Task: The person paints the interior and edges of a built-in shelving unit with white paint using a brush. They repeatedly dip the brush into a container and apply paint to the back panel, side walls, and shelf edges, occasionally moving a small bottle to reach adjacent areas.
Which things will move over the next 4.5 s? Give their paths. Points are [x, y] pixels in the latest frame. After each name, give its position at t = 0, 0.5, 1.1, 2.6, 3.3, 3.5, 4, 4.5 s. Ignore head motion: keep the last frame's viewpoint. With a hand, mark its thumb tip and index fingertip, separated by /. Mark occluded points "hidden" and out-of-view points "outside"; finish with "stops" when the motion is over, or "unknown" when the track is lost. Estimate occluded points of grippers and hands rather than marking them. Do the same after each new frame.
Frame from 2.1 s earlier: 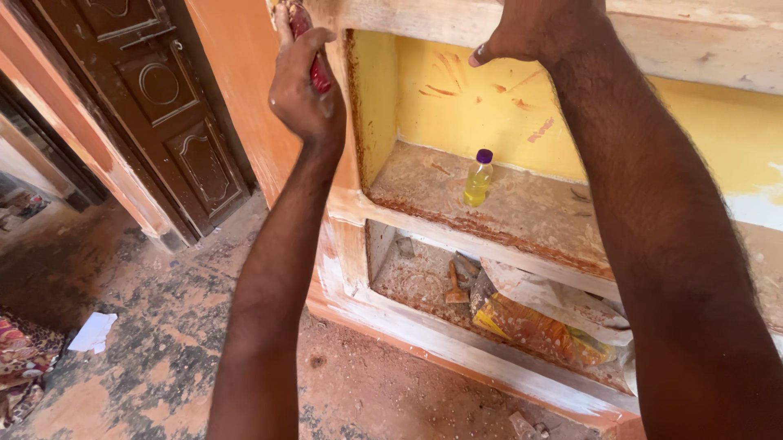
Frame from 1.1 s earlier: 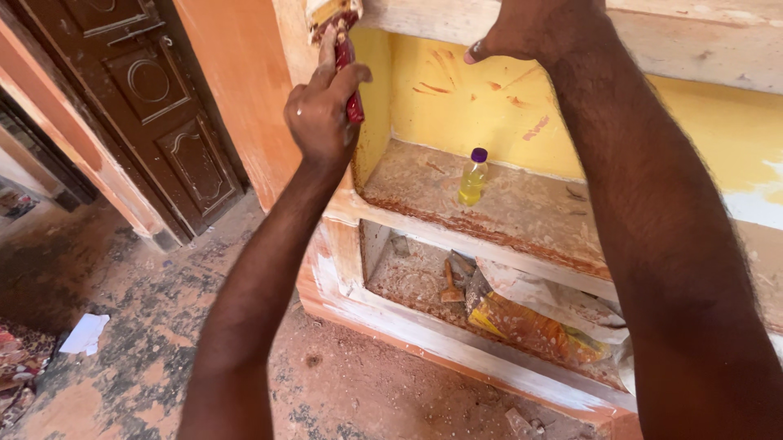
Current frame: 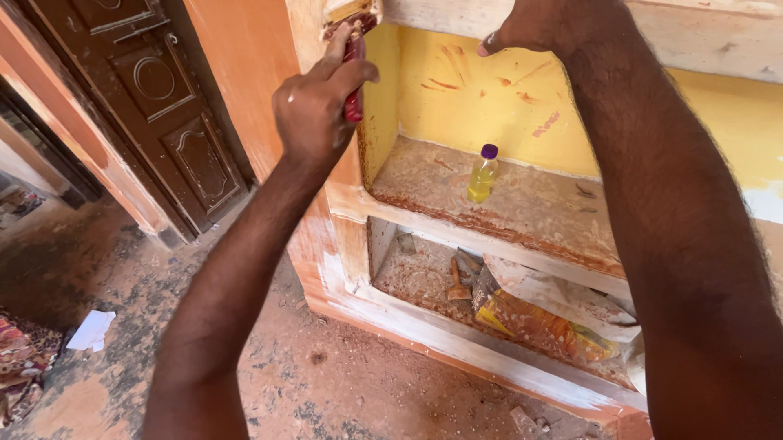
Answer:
paintbrush with dark red handle: [354, 39] [278, 26] [238, 43] [281, 45] [299, 71] [283, 66] [302, 140] [339, 144]
left hand: [354, 53]/[364, 67] [287, 12]/outside [256, 21]/[262, 17] [300, 66]/[307, 66] [308, 97]/[311, 96] [289, 86]/[289, 81] [308, 180]/[307, 183] [343, 177]/[343, 175]
right hand: [484, 48]/[519, 10] [482, 48]/[517, 12] [482, 47]/[515, 5] [474, 56]/outside [465, 62]/[510, 7] [466, 65]/[512, 11] [477, 68]/[517, 15] [482, 70]/[525, 8]

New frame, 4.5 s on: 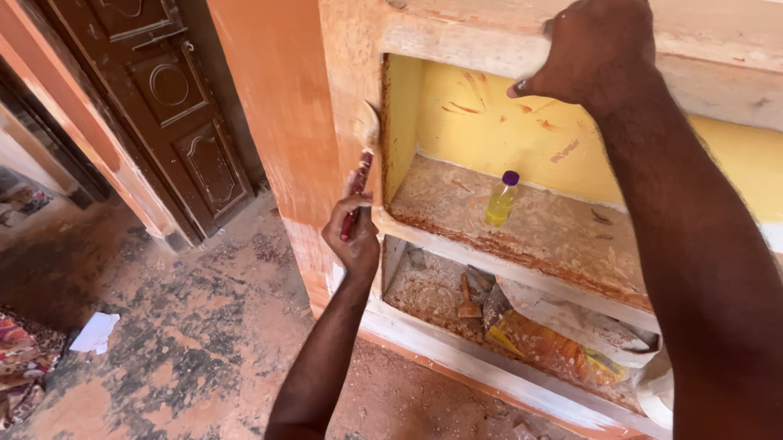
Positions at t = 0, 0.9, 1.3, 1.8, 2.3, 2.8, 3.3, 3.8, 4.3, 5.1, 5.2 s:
paintbrush with dark red handle: [363, 166] [376, 206] [360, 191] [332, 194] [367, 219] [386, 200] [349, 176] [342, 181] [403, 188] [365, 151] [355, 134]
left hand: [366, 199]/[366, 197] [376, 232]/[381, 231] [369, 211]/[373, 207] [346, 220]/[350, 216] [368, 246]/[375, 239] [395, 229]/[400, 223] [363, 206]/[366, 202] [360, 218]/[365, 215] [403, 218]/[411, 219] [381, 185]/[391, 182] [377, 166]/[385, 165]
right hand: [510, 101]/[554, 44] [509, 104]/[551, 41] [508, 97]/[552, 39] [514, 96]/[558, 42] [486, 104]/[511, 36] [421, 246]/[438, 200] [427, 259]/[456, 237] stops

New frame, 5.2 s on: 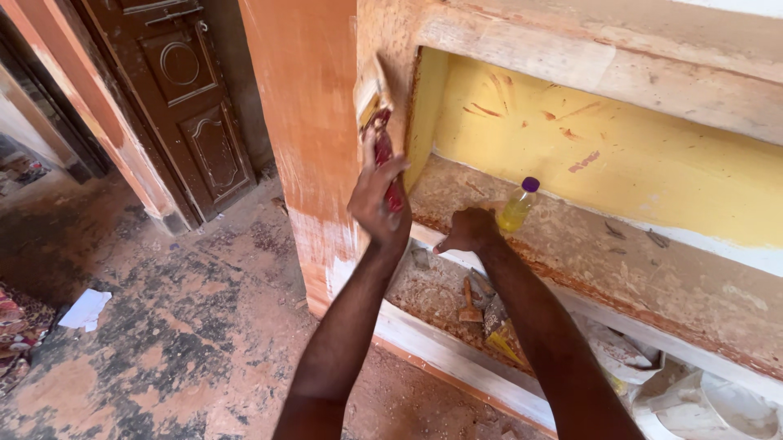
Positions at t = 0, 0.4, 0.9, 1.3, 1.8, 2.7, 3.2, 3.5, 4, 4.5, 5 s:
paintbrush with dark red handle: [379, 128] [408, 179] [406, 164] [413, 169] [413, 212] [396, 218] [421, 278] [502, 328] [620, 439] outside [741, 432]
left hand: [399, 163]/[406, 162] [421, 220]/[425, 217] [418, 207]/[421, 203] [419, 217]/[415, 224] [420, 250]/[415, 251] [403, 256]/[393, 251] [427, 319]/[424, 320] [495, 372]/[508, 371] outside outside outside
right hand: [433, 258]/[460, 237] [435, 258]/[461, 237] [434, 258]/[462, 235] [434, 259]/[462, 237] [435, 258]/[462, 236] [431, 190]/[444, 148] [450, 292]/[454, 267] [498, 372]/[514, 343] outside outside [724, 421]/[744, 422]

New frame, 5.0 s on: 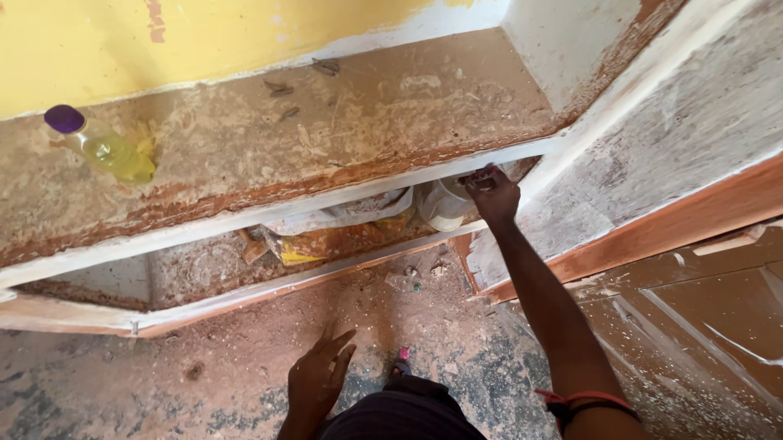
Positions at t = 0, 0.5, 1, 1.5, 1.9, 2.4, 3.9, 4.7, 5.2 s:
paintbrush with dark red handle: [477, 182] [464, 177] [461, 178] [486, 187] [501, 192] [526, 202] [521, 195] [426, 192] outside
left hand: [352, 348]/[352, 330] [351, 351]/[350, 334] [347, 353]/[347, 335] [401, 314]/[397, 289] [436, 239]/[435, 201] [434, 240]/[431, 201] [440, 236]/[436, 193] outside unknown
right hand: [465, 183]/[476, 173] [453, 176]/[467, 169] [450, 179]/[463, 169] [487, 191]/[496, 180] [511, 205]/[519, 192] [538, 214]/[544, 202] [562, 196]/[552, 202] [484, 195]/[500, 175] outside

